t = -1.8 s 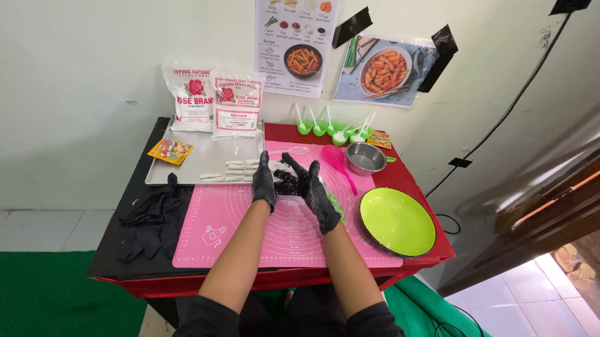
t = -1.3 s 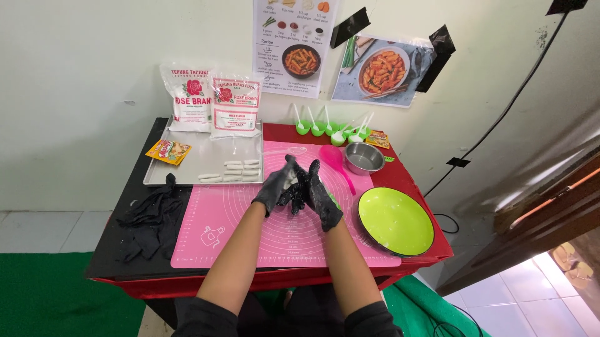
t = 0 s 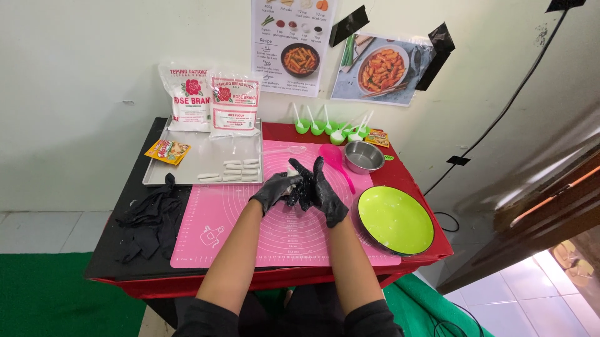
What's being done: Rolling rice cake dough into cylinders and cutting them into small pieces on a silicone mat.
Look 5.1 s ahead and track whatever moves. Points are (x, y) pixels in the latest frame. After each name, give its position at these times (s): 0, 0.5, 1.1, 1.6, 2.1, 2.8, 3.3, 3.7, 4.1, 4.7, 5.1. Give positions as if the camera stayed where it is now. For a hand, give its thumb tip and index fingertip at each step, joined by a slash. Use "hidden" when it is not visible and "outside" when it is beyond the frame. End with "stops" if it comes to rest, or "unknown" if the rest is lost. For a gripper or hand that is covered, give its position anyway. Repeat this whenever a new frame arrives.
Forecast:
white rice cake dough lump: (292, 174) (294, 178) (277, 171) (299, 168) (311, 173) (325, 179) (295, 164) (267, 169) (292, 183) (297, 181) (301, 180)
left hand: (302, 178)/(299, 182) (306, 177)/(300, 176) (264, 148)/(282, 165) (293, 153)/(299, 153) (313, 178)/(315, 166) (244, 147)/(258, 145) (279, 151)/(289, 160) (255, 147)/(270, 148) (295, 163)/(292, 167) (311, 171)/(312, 147) (301, 166)/(299, 149)
right hand: (322, 155)/(289, 159) (338, 151)/(284, 153) (356, 154)/(318, 144) (320, 148)/(293, 154) (320, 157)/(302, 159) (340, 161)/(325, 166) (336, 154)/(300, 150) (317, 161)/(286, 155) (321, 157)/(291, 158) (321, 156)/(297, 156) (319, 161)/(291, 161)

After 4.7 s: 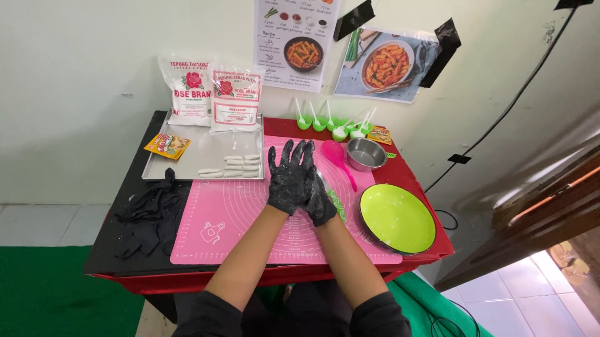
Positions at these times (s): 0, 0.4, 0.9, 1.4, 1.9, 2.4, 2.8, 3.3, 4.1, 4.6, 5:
white rice cake dough lump: (297, 178) (301, 177) (269, 159) (308, 186) (299, 180) (315, 188) (290, 172) (306, 173) (281, 180) (340, 191) (280, 173)
left hand: (312, 168)/(313, 144) (301, 163)/(300, 145) (281, 148)/(281, 144) (310, 170)/(312, 165) (283, 150)/(290, 139) (325, 159)/(303, 149) (285, 145)/(272, 129) (302, 160)/(309, 163) (261, 146)/(269, 136) (300, 173)/(310, 149) (270, 160)/(277, 146)
right hand: (322, 153)/(298, 153) (320, 158)/(291, 157) (320, 158)/(288, 150) (324, 154)/(296, 153) (329, 154)/(304, 146) (391, 177)/(371, 163) (350, 166)/(337, 148) (331, 156)/(327, 137) (298, 165)/(292, 148) (340, 158)/(319, 136) (303, 169)/(291, 151)

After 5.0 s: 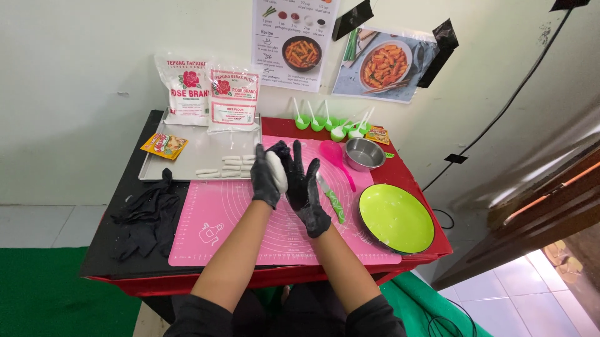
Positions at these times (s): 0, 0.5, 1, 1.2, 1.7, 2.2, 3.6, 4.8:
white rice cake dough lump: (277, 170) (276, 176) (301, 183) (301, 175) (329, 178) (277, 183) (284, 173) (274, 177)
left hand: (266, 157)/(273, 143) (262, 149)/(278, 158) (297, 173)/(292, 160) (302, 171)/(296, 158) (319, 180)/(315, 171) (288, 155)/(297, 155) (264, 146)/(293, 142) (263, 148)/(289, 144)
right hand: (299, 166)/(287, 148) (334, 156)/(308, 144) (326, 153)/(307, 146) (302, 156)/(299, 143) (346, 152)/(325, 141) (289, 163)/(283, 147) (310, 150)/(306, 147) (274, 165)/(276, 143)

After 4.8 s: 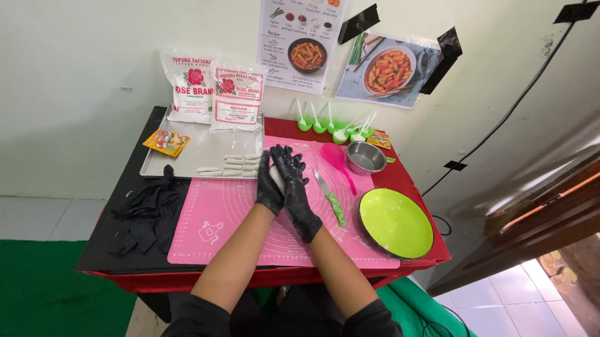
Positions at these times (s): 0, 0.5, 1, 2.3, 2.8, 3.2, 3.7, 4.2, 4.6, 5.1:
white rice cake dough lump: (277, 179) (264, 173) (277, 175) (346, 146) (328, 151) (287, 167) (291, 166) (299, 176) (325, 165) (357, 168)
left hand: (268, 149)/(293, 146) (243, 152)/(263, 147) (259, 145)/(271, 146) (266, 143)/(275, 146) (285, 145)/(300, 147) (267, 143)/(293, 150) (269, 141)/(288, 154) (293, 168)/(295, 164) (276, 143)/(299, 156) (269, 144)/(297, 157)
right hand: (277, 166)/(280, 145) (273, 181)/(274, 170) (276, 181)/(276, 172) (332, 159)/(347, 142) (319, 164)/(331, 144) (295, 171)/(304, 147) (288, 179)/(297, 155) (303, 164)/(302, 163) (336, 152)/(319, 153) (375, 159)/(354, 154)

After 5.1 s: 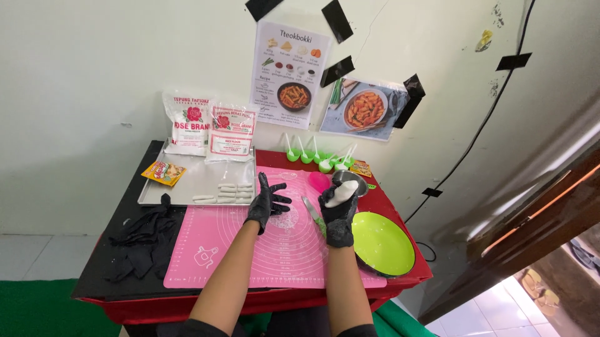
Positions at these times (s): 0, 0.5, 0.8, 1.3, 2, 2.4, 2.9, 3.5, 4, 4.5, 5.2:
white rice cake dough lump: (342, 193) (346, 193) (353, 185) (343, 171) (333, 186) (329, 186) (327, 176) (334, 175) (270, 195) (288, 190) (254, 196)
left hand: (260, 172)/(286, 184) (268, 172)/(290, 184) (275, 175)/(293, 185) (279, 174)/(298, 184) (278, 175)/(289, 175) (301, 188)/(292, 182) (294, 184)/(281, 169) (290, 182)/(281, 175) (256, 174)/(279, 176) (258, 174)/(275, 175) (235, 180)/(260, 177)
right hand: (358, 184)/(338, 180) (328, 192)/(341, 186) (348, 165)/(342, 163) (347, 155)/(331, 157) (334, 173)/(326, 172) (340, 178)/(325, 174) (329, 171)/(323, 163) (323, 171)/(333, 163) (278, 193)/(281, 171) (282, 191)/(286, 183) (316, 176)/(300, 171)

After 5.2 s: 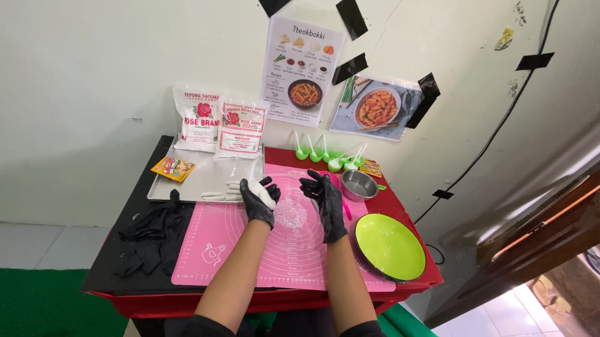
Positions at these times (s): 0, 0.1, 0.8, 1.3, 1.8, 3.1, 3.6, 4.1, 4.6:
white rice cake dough lump: (262, 194) (261, 195) (291, 192) (307, 198) (319, 200) (275, 198) (302, 209) (306, 210) (312, 212)
left hand: (244, 177)/(268, 175) (242, 177)/(268, 179) (301, 182)/(298, 172) (305, 185)/(285, 165) (301, 185)/(282, 167) (255, 168)/(274, 187) (296, 179)/(299, 188) (309, 186)/(307, 177) (314, 178)/(285, 167)
right hand: (324, 175)/(309, 170) (323, 175)/(307, 171) (305, 181)/(283, 185) (312, 178)/(294, 183) (321, 187)/(314, 185) (327, 174)/(299, 174) (316, 179)/(286, 175) (321, 177)/(291, 169) (359, 188)/(327, 183)

